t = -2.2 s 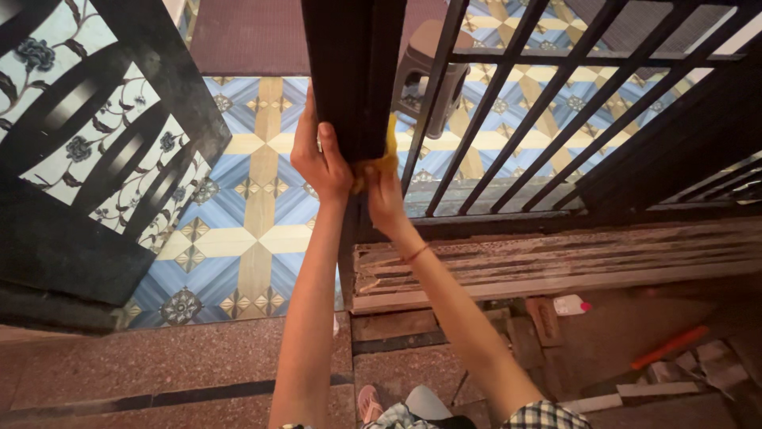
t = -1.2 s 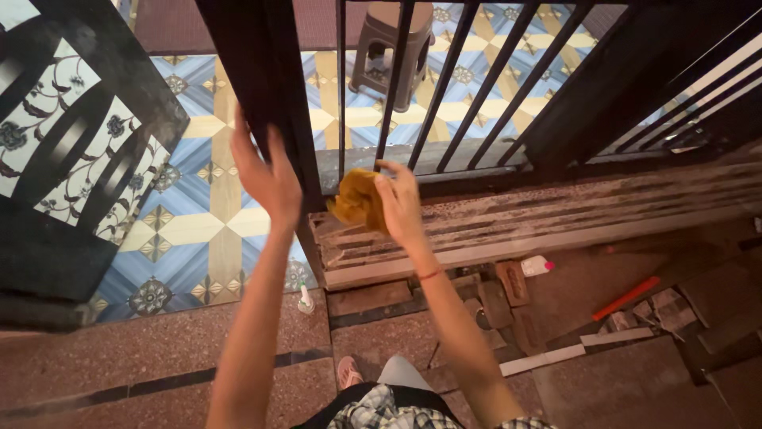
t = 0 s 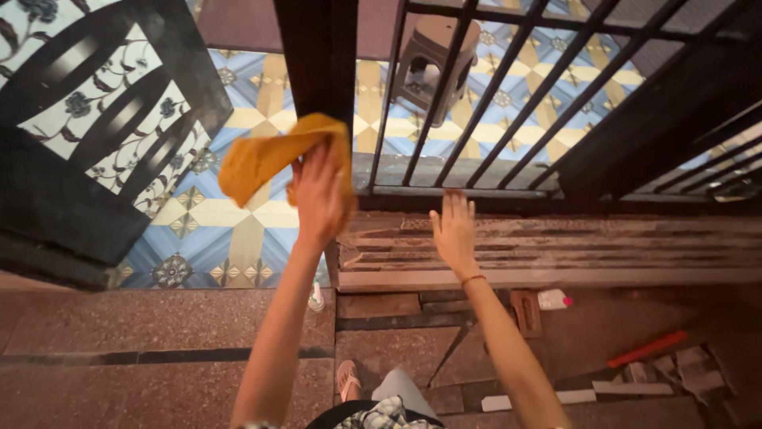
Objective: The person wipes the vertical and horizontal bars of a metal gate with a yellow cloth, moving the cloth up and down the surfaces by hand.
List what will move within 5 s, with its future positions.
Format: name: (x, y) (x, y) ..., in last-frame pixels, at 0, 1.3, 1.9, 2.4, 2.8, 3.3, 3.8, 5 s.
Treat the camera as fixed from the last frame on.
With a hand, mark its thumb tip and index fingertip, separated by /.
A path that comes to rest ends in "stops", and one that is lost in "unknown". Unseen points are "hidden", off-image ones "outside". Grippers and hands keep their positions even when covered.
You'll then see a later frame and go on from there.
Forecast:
yellow cloth: (286, 157) (305, 139) (302, 101) outside (313, 92) (318, 198) (324, 190) (308, 61)
left hand: (339, 174)/(332, 148) (328, 124)/(315, 102) (331, 92)/(317, 68) outside (333, 80)/(319, 60) (322, 183)/(314, 175) (335, 171)/(326, 165) (353, 42)/outside
right hand: (432, 212)/(447, 192) (440, 168)/(451, 170) (455, 162)/(453, 172) (455, 166)/(453, 173) stops

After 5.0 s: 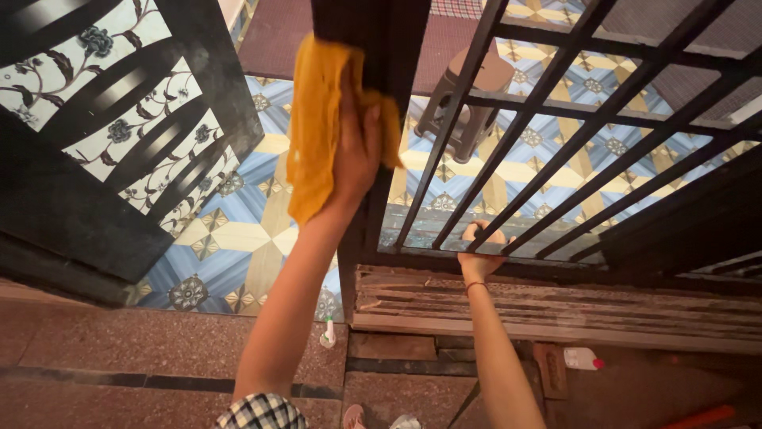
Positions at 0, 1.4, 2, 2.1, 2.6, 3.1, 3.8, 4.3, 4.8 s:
yellow cloth: (327, 125) (319, 58) (323, 155) (327, 185) (330, 223) (331, 57) (327, 165) (323, 224) (319, 252)
left hand: (373, 109)/(343, 67) outside (372, 125)/(350, 94) (367, 156)/(347, 132) (341, 206)/(321, 185) (388, 5)/outside (371, 144)/(326, 121) (344, 216)/(326, 197) (348, 268)/(331, 261)

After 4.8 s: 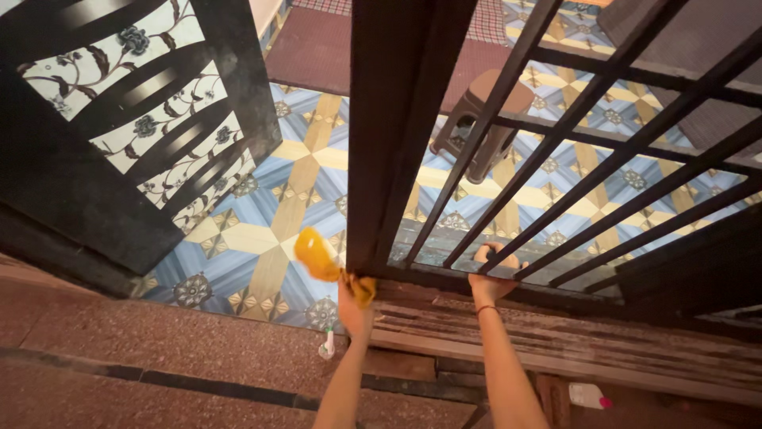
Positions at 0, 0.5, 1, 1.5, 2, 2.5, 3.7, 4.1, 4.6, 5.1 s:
yellow cloth: (329, 262) (336, 221) (357, 115) (368, 86) (381, 46) (368, 19) (381, 84) (362, 201) (389, 83) (378, 117)
left hand: (357, 280)/(341, 272) (353, 245)/(340, 229) (416, 158)/(392, 117) (426, 118)/(449, 82) (442, 61)/(404, 13) outside (405, 71)/(344, 48) (389, 200)/(354, 182) (446, 114)/(453, 83) (425, 142)/(442, 118)

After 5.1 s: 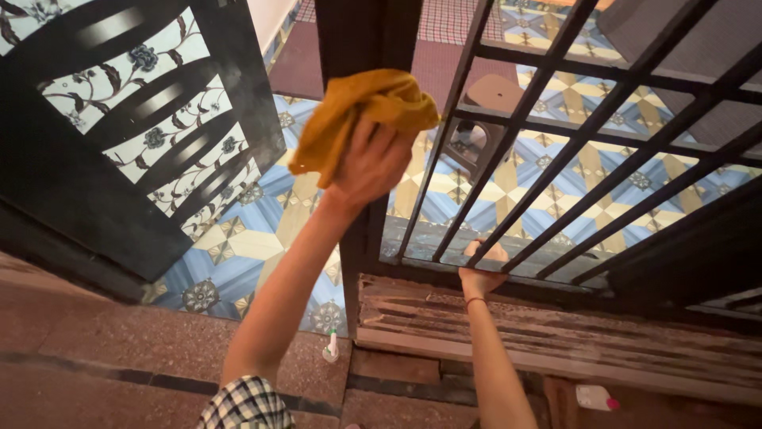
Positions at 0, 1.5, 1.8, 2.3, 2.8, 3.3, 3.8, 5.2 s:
yellow cloth: (357, 117) (370, 84) (358, 60) (369, 206) (345, 130) (359, 241) (356, 166) (350, 48)
left hand: (404, 139)/(417, 115) (407, 80)/(414, 36) (400, 33)/outside (389, 175)/(386, 145) (401, 118)/(392, 93) (388, 231)/(375, 213) (400, 152)/(392, 139) outside

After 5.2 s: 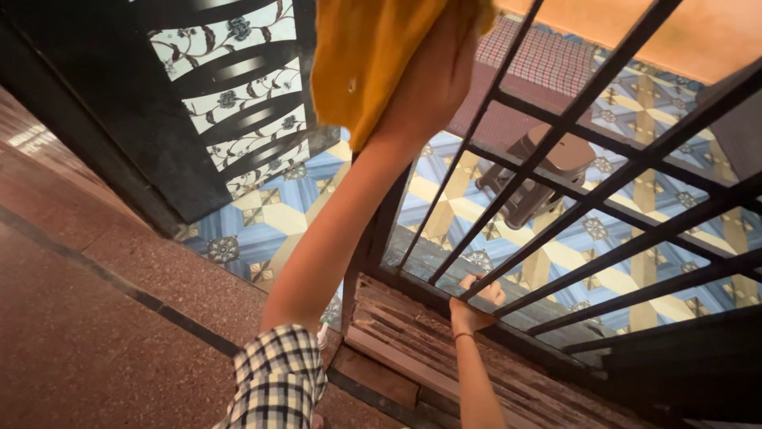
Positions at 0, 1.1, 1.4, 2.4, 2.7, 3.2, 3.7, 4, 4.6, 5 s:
yellow cloth: (381, 57) (356, 131) (362, 197) (414, 77) (379, 182) (363, 245) (381, 161) (367, 230) (371, 242) (388, 145)
left hand: (477, 35)/outside (378, 138)/(352, 115) (376, 198)/(349, 180) (434, 61)/(392, 35) (385, 165)/(360, 149) (361, 228)/(351, 218) (409, 151)/(359, 133) (370, 216)/(348, 200) (392, 250)/(356, 228) (421, 165)/(388, 127)

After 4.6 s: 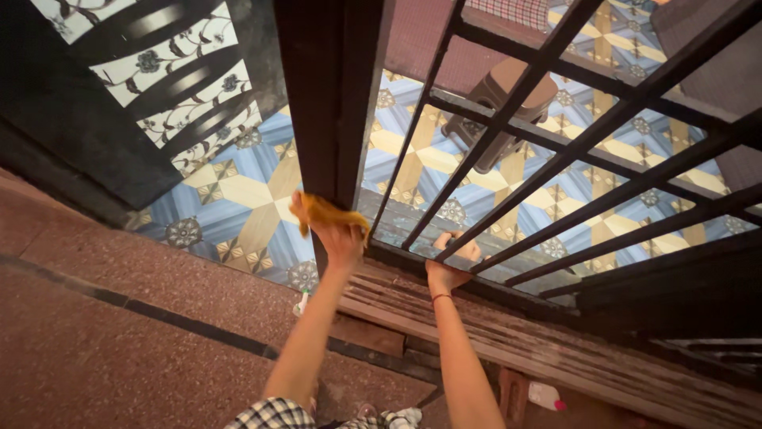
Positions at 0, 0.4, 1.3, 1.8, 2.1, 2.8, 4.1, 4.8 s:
yellow cloth: (331, 214) (326, 103) (340, 131) (459, 73) (445, 96) (408, 160) (412, 171) (422, 146)
left hand: (356, 220)/(312, 201) (371, 124)/(323, 80) (388, 145)/(396, 126) (425, 52)/(449, 34) (440, 63)/(448, 62) (409, 154)/(408, 147) (410, 160)/(411, 149) (421, 120)/(424, 113)

